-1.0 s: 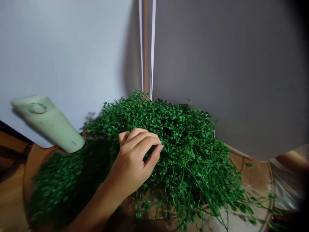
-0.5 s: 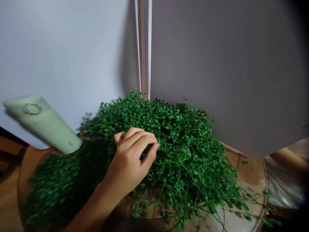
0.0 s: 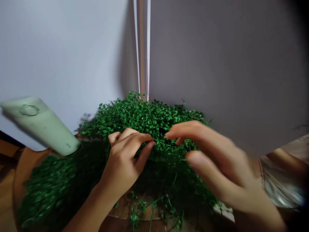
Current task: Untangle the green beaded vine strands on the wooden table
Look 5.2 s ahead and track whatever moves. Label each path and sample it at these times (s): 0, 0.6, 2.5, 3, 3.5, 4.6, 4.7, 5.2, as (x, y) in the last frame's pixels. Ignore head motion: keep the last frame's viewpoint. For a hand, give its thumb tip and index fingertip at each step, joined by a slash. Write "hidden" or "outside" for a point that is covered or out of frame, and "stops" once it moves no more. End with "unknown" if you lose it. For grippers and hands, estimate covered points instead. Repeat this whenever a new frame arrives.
green beaded vine strand: (157, 144) (165, 154) (165, 148) (167, 148) (165, 147) (164, 177) (169, 154) (164, 146)
left hand: (151, 141)/(152, 144) (157, 148)/(162, 148) (154, 145)/(158, 144) (156, 146)/(160, 146) (155, 146)/(158, 146) (129, 126)/(132, 141) (128, 125)/(132, 133) (159, 148)/(160, 140)
right hand: (174, 158)/(162, 146) (168, 156)/(166, 155) unknown

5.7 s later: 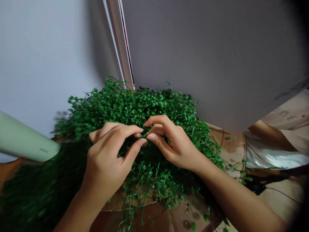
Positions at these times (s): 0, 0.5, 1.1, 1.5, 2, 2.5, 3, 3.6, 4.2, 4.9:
green beaded vine strand: (145, 137) (145, 136) (145, 139) (146, 137) (144, 138) (142, 143) (142, 145) (156, 134) (148, 138) (149, 140)
left hand: (140, 137)/(142, 132) (146, 140)/(140, 137) (146, 141)/(140, 139) (144, 138)/(142, 135) (139, 138)/(142, 139) (139, 144)/(141, 148) (135, 142)/(138, 148) (116, 140)/(131, 141) (152, 150)/(147, 150) (150, 146)/(148, 145)
right hand: (148, 136)/(144, 128) (148, 134)/(149, 129) (148, 138)/(146, 129) (150, 136)/(146, 127) (144, 144)/(147, 142) (148, 147)/(144, 150) (150, 145)/(142, 149) (157, 125)/(156, 125) (150, 140)/(147, 138) (146, 151)/(148, 146)

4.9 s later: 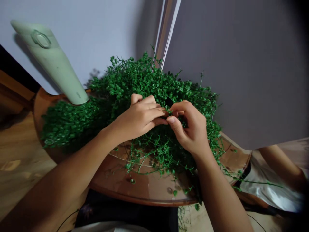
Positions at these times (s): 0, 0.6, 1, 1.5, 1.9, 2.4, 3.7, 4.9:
green beaded vine strand: (168, 113) (161, 117) (162, 117) (169, 110) (159, 116) (156, 120) (169, 114) (150, 146)
left hand: (166, 119)/(163, 120) (165, 108)/(161, 112) (169, 107)/(164, 112) (138, 84)/(145, 80) (163, 125)/(158, 113) (155, 108)/(151, 117) unknown
right hand: (167, 117)/(168, 115) (161, 122)/(167, 131) (170, 119)/(164, 127) (172, 114)/(166, 113) (162, 120)/(157, 119) (162, 123)/(156, 124) (174, 115)/(165, 116) (160, 137)/(154, 140)

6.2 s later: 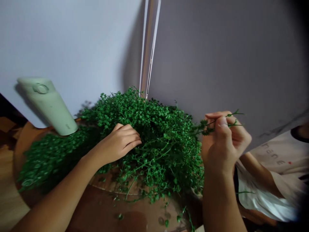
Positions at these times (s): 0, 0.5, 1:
green beaded vine strand: (203, 129) (205, 75) outside
left hand: (141, 142)/(140, 145) (120, 127)/(128, 120) (116, 121)/(123, 118)
right hand: (218, 117)/(207, 122) (224, 19)/(220, 26) unknown

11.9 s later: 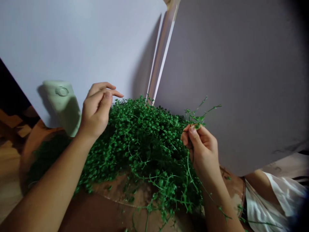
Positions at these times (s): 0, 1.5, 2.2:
green beaded vine strand: (191, 139) (202, 130) (164, 145)
left hand: (110, 92)/(122, 97) (91, 92)/(104, 98) (165, 153)/(167, 130)
right hand: (190, 127)/(184, 132) (201, 126)/(195, 135) (167, 143)/(167, 152)

